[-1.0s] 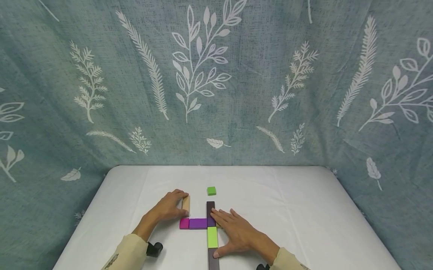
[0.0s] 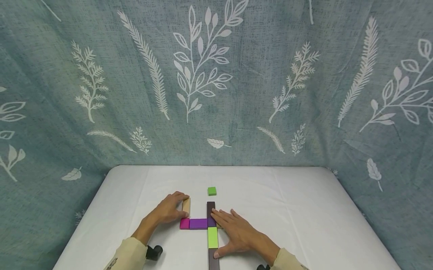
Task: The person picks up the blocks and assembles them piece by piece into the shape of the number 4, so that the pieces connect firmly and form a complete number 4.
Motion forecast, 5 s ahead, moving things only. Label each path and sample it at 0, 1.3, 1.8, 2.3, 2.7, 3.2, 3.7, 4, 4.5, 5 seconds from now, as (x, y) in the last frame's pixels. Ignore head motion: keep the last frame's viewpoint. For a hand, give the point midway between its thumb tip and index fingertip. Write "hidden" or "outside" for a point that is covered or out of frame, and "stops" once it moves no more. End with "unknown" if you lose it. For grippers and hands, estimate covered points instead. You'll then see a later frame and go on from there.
left hand: (195, 204) (195, 204) (199, 194) (207, 190) (213, 188) (215, 188) (217, 189) stops

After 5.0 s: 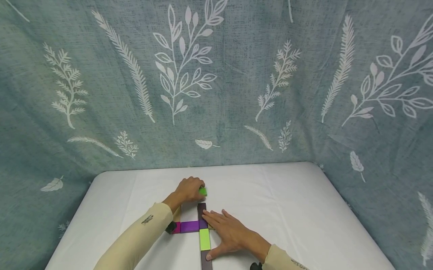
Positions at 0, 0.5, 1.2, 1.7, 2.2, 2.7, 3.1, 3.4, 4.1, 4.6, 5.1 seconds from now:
small green square block: (202, 192) (202, 192) (197, 189) (185, 188) (177, 193) (176, 195) stops
left hand: (210, 191) (209, 190) (203, 187) (192, 186) (185, 190) stops

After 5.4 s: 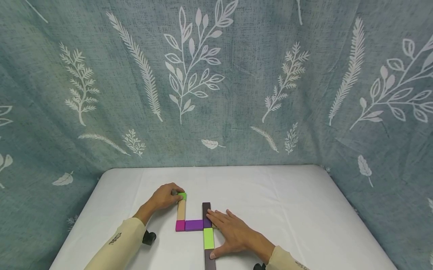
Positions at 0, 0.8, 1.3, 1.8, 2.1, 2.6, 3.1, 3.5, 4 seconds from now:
left hand: (189, 193) (189, 193) (189, 192) (188, 191) (187, 189) (185, 192) (185, 198) (185, 206) (185, 211)

